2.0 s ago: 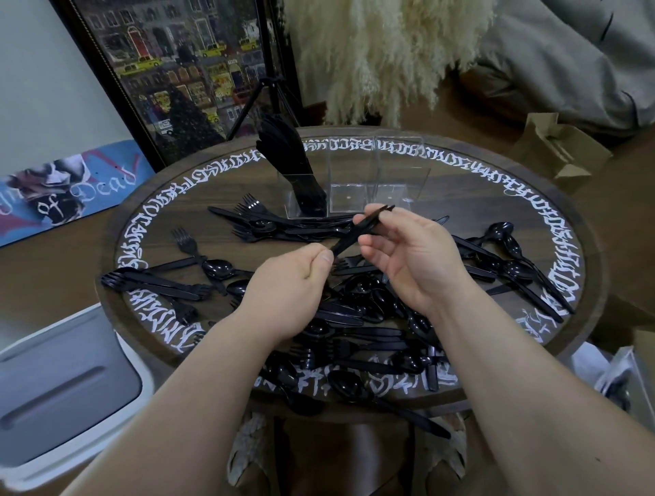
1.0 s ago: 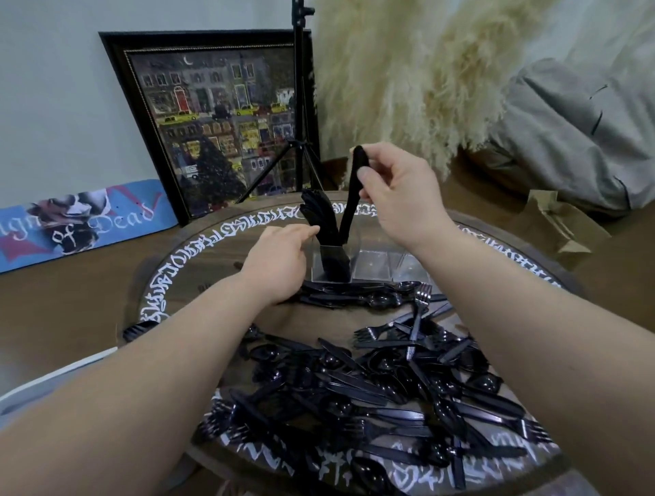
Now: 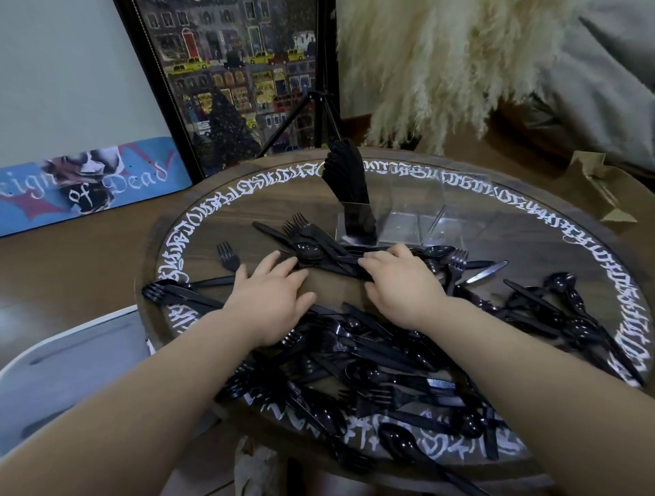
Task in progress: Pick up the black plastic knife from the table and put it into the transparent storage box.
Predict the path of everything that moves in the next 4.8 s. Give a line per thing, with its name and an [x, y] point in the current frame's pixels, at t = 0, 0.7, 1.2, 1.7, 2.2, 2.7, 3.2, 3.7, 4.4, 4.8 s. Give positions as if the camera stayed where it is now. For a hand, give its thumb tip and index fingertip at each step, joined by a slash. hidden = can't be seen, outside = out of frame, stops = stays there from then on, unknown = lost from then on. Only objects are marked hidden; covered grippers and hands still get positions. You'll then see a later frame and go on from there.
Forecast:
bunch of black plastic knives: hidden hidden hidden hidden hidden [373, 256] [376, 259] [375, 260] [372, 256] [358, 261]
pile of black plastic cutlery: [379, 348] [374, 348] [361, 346] [362, 349] [362, 349] [373, 346] [376, 349] [374, 350] [388, 353] [388, 353]
left hand: [315, 289]/[308, 265] [320, 289]/[313, 256] [304, 282]/[300, 265] [296, 300]/[292, 267] [296, 298]/[285, 268] [332, 261]/[336, 244] [339, 265]/[343, 239] [337, 268]/[327, 233] [341, 268]/[336, 257] [325, 265]/[314, 242]
right hand: [366, 278]/[358, 257] [356, 288]/[348, 272] [356, 289]/[359, 298] [337, 280]/[350, 278] [337, 285]/[345, 284] [418, 308]/[419, 303] [412, 276]/[399, 256] [426, 270]/[420, 264] [382, 260]/[390, 255] [365, 269]/[371, 262]

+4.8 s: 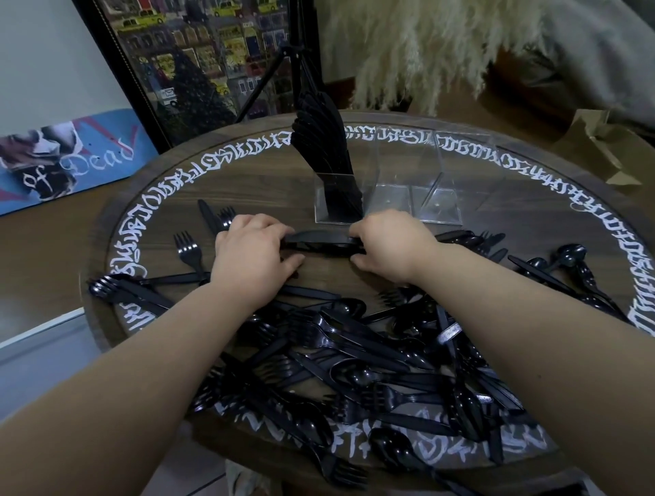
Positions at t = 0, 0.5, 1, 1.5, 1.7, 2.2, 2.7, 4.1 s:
bunch of black plastic knives: [343, 242] [338, 226] [392, 223] [392, 272] [398, 258] [423, 277] [433, 286] [422, 291]
left hand: [305, 249]/[292, 223] [283, 246]/[266, 205] [412, 290]/[413, 238] [380, 312]/[414, 314] [384, 298]/[420, 299] [407, 292]/[437, 291] [379, 295]/[410, 299] [387, 310]/[401, 329]
right hand: [351, 251]/[358, 243] [344, 229]/[355, 236] [396, 246]/[394, 260] [417, 301]/[418, 309] [418, 278]/[421, 285] [415, 271]/[435, 278] [445, 260]/[471, 282] [442, 264]/[461, 284]

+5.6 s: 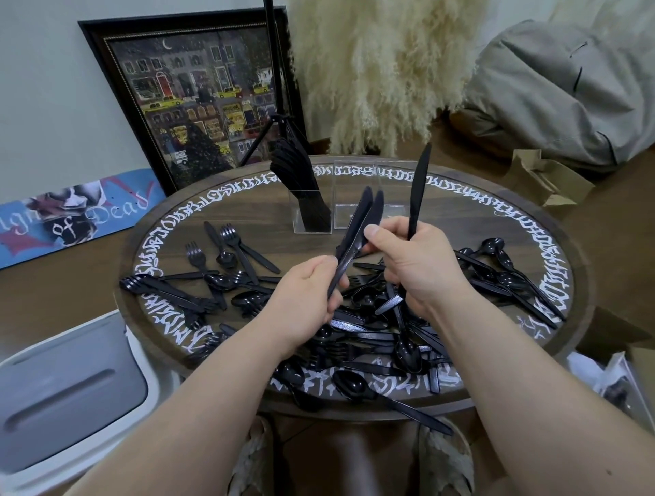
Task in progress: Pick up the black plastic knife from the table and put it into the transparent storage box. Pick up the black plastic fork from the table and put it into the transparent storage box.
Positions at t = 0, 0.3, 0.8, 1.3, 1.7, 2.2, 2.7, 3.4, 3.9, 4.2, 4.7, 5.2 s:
bunch of black plastic knives: [353, 243] [346, 248] [348, 240] [352, 239] [361, 263] [350, 262] [367, 202] [304, 172] [304, 181] hidden hidden hidden
pile of black plastic cutlery: [353, 322] [353, 322] [353, 322] [353, 322] [353, 322] [353, 322] [353, 322] [353, 322] [353, 322] [353, 322] [355, 319] [371, 317]
left hand: [332, 253]/[345, 284] [337, 260]/[342, 286] [327, 256]/[333, 280] [335, 246]/[353, 278] [356, 274]/[342, 297] [335, 265]/[329, 280] [300, 210]/[307, 190] [271, 203]/[290, 169] [270, 212]/[292, 182] [296, 224]/[316, 211] [335, 265]/[330, 245] [379, 271]/[383, 250]
right hand: [367, 228]/[370, 239] [385, 202]/[369, 232] [350, 243]/[359, 239] [349, 240]/[366, 241] [379, 215]/[390, 189] [385, 231]/[369, 223] [384, 193]/[378, 186] [304, 158]/[301, 160] [296, 182]/[299, 178] [361, 187]/[357, 185] [417, 260]/[402, 255] [471, 273]/[454, 261]

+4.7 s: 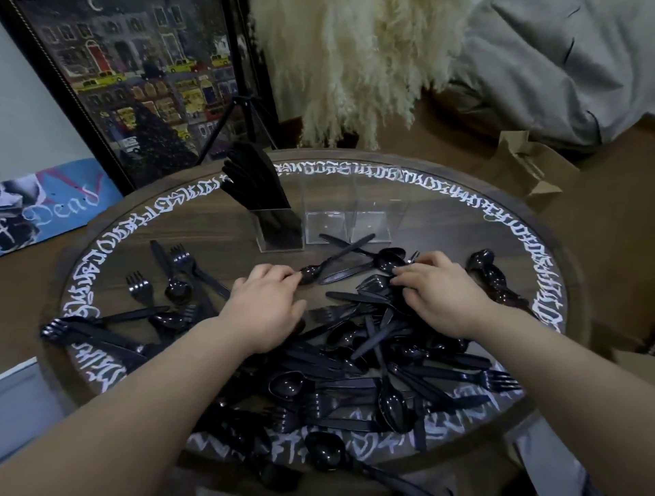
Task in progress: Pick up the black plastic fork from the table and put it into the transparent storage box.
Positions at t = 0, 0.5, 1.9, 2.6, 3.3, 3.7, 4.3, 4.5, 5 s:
pile of black plastic cutlery: [333, 348] [350, 348] [347, 345] [347, 338] [346, 333] [351, 337] [348, 334] stops
left hand: [307, 295]/[301, 266] [358, 307]/[362, 277] [355, 303]/[340, 266] [372, 342]/[361, 296] [339, 302]/[331, 278] [380, 359]/[369, 309] [377, 335]/[377, 305] [362, 330]/[360, 297] [358, 289]/[358, 270]
right hand: [401, 285]/[385, 276] [462, 301]/[442, 285] [425, 299]/[406, 276] [424, 303]/[418, 266] [424, 324]/[417, 319] [407, 321]/[420, 307] [385, 327]/[420, 321] [392, 311]/[419, 316] [410, 273]/[407, 276]

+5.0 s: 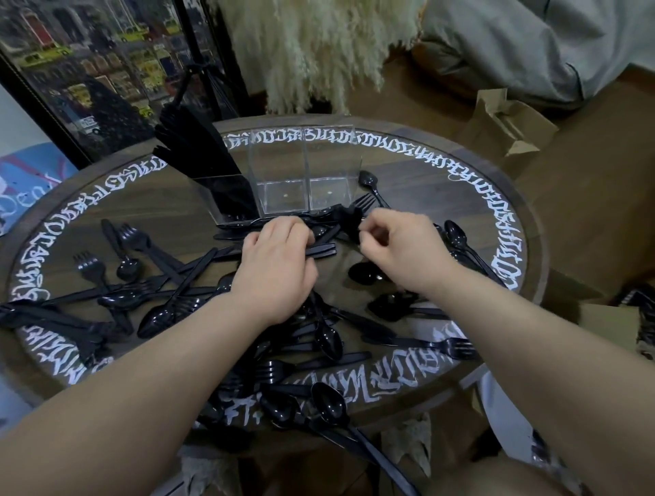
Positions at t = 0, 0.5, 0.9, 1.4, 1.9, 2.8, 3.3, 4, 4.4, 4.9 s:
black plastic knife: hidden [422, 208] [408, 204] [408, 204] [408, 204] [408, 204] [408, 204] [408, 204] [408, 204] hidden
black plastic knife: hidden hidden hidden hidden hidden hidden hidden [228, 282] [222, 209] [213, 115]
pile of black plastic cutlery: [307, 297] [317, 297] [316, 296] [308, 292] [305, 290] [290, 283] [297, 278] [302, 283] [306, 297] [306, 297]
left hand: [311, 255]/[311, 236] [343, 261]/[340, 246] [374, 262]/[387, 229] [343, 268]/[342, 238] [257, 365]/[251, 312] [155, 351]/[158, 305] [152, 343]/[152, 298] [113, 357]/[138, 305] [113, 269]/[120, 235] [136, 165]/[174, 141]
right hand: [361, 234]/[359, 238] [424, 197]/[419, 206] [419, 256]/[435, 234] [400, 277]/[410, 230] [327, 435]/[323, 321] [275, 323]/[274, 286] [245, 330]/[254, 272] [207, 289]/[223, 270] [198, 207]/[192, 208] [198, 124]/[193, 120]

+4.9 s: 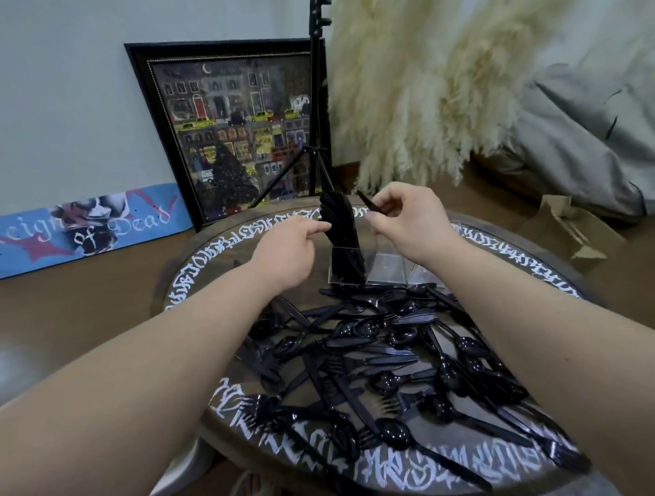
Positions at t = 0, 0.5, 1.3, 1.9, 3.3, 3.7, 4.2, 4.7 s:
black plastic knife: [384, 213] [381, 226] [345, 232] hidden hidden hidden hidden hidden
black plastic fork: hidden hidden hidden hidden [293, 279] [301, 277] [307, 281] [294, 278]
black plastic fork: [281, 299] [281, 299] [281, 299] [281, 299] [281, 299] [281, 299] [281, 299] [281, 282]
black plastic fork: hidden hidden hidden hidden [256, 364] [247, 361] [229, 346] [216, 354]
left hand: [304, 234]/[330, 219] [299, 233]/[331, 211] [306, 241]/[329, 216] [240, 321]/[248, 287] [228, 339]/[233, 330] [240, 348]/[229, 343] [218, 326]/[212, 324] [210, 331]/[205, 309]
right hand: [366, 215]/[372, 215] [366, 199]/[351, 204] [344, 222]/[342, 217] [309, 284]/[313, 278] [280, 274]/[285, 276] [284, 280]/[299, 274] [296, 281]/[304, 286] [280, 286]/[285, 287]

